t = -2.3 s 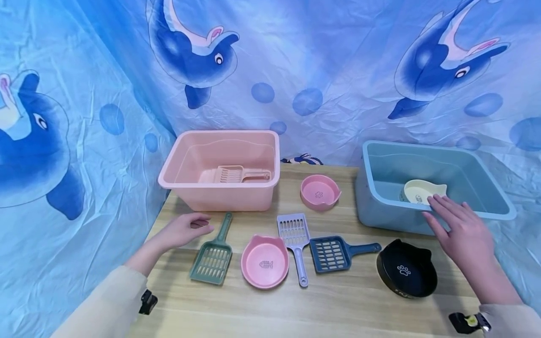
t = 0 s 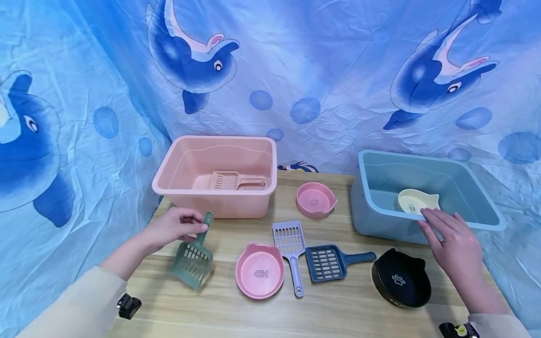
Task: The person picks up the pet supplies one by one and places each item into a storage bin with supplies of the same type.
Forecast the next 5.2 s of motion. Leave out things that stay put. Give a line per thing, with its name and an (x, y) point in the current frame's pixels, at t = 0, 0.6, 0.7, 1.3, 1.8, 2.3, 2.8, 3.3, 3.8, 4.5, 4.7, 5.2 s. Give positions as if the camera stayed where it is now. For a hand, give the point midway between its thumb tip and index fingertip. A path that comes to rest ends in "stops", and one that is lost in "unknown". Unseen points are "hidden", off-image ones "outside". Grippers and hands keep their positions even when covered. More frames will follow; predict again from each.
green litter scoop: (195, 253) (205, 185) (208, 175) (221, 145) (213, 157) (216, 166) (220, 175) stops
left hand: (199, 229) (198, 152) (199, 139) (202, 117) (195, 136) (195, 143) (196, 142) (212, 150) (247, 197) (290, 258) (292, 262) (300, 267)

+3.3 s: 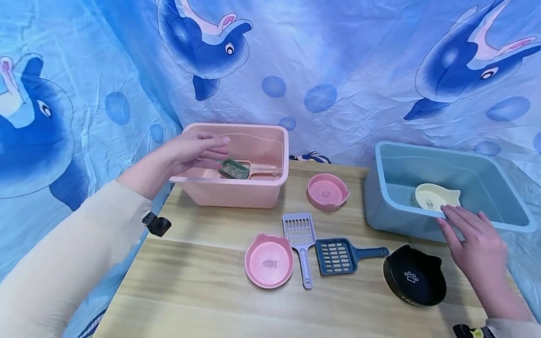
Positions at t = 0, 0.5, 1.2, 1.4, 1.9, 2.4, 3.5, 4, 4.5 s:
lavender litter scoop: (301, 241) (301, 241) (301, 241) (301, 241) (302, 241) (302, 240) (306, 237) (306, 230) (304, 223)
left hand: (222, 140) (256, 189) (300, 252) (301, 256) (310, 261) (308, 259) (317, 251) (313, 250) (293, 247)

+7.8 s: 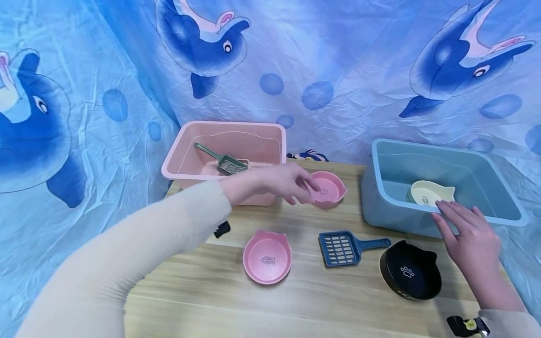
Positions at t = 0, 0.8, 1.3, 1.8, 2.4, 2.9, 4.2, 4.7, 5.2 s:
dark blue litter scoop: (350, 247) (350, 247) (350, 247) (349, 259) (348, 261) (347, 263) (305, 194) (244, 140) (221, 135)
left hand: (312, 197) (346, 226) (357, 230) (348, 241) (358, 236) (365, 247) (316, 170) (252, 115) (230, 114)

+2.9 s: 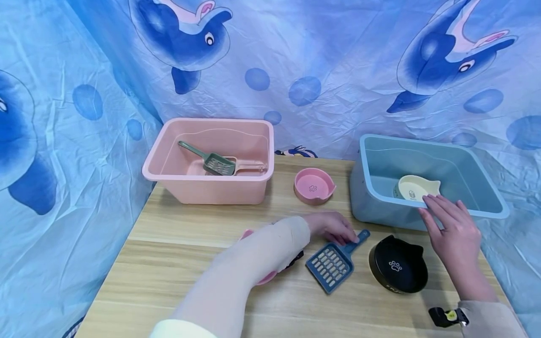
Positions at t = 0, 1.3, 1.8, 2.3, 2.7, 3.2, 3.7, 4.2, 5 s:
dark blue litter scoop: (336, 260) (293, 194) (228, 139) (205, 133) (200, 173) hidden hidden hidden hidden
left hand: (354, 244) (303, 169) (237, 113) (213, 111) (210, 127) (223, 136) (222, 161) (216, 197) (220, 223)

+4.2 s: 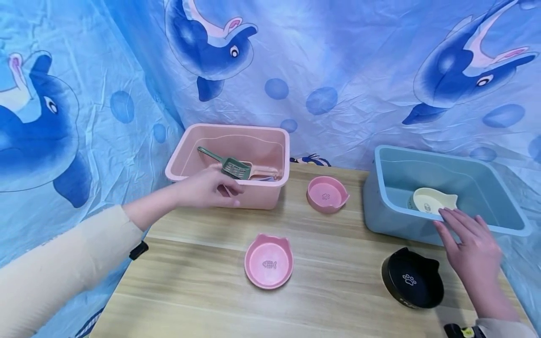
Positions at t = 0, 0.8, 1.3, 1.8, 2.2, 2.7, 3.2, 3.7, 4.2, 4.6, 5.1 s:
left hand: (235, 200) (237, 226) (240, 229) (238, 200) (229, 183) (225, 181) (223, 179) stops
right hand: (438, 217) (439, 219) (439, 217) (439, 218) (438, 218) (409, 212) (339, 214) (299, 241) (285, 255) stops

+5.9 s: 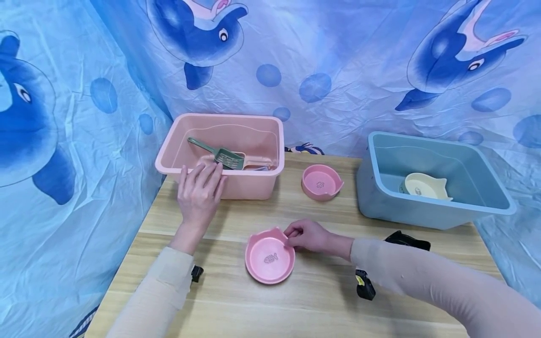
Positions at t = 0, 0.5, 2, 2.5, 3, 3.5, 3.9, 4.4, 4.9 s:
pink cat bowl with fish print: (270, 256) (278, 254) (301, 214) (321, 193) (383, 160) (434, 154) (431, 164) (416, 175) (404, 184)
right hand: (280, 244) (284, 238) (291, 204) (316, 177) (377, 140) (430, 137) (427, 144) (414, 158) (397, 173)

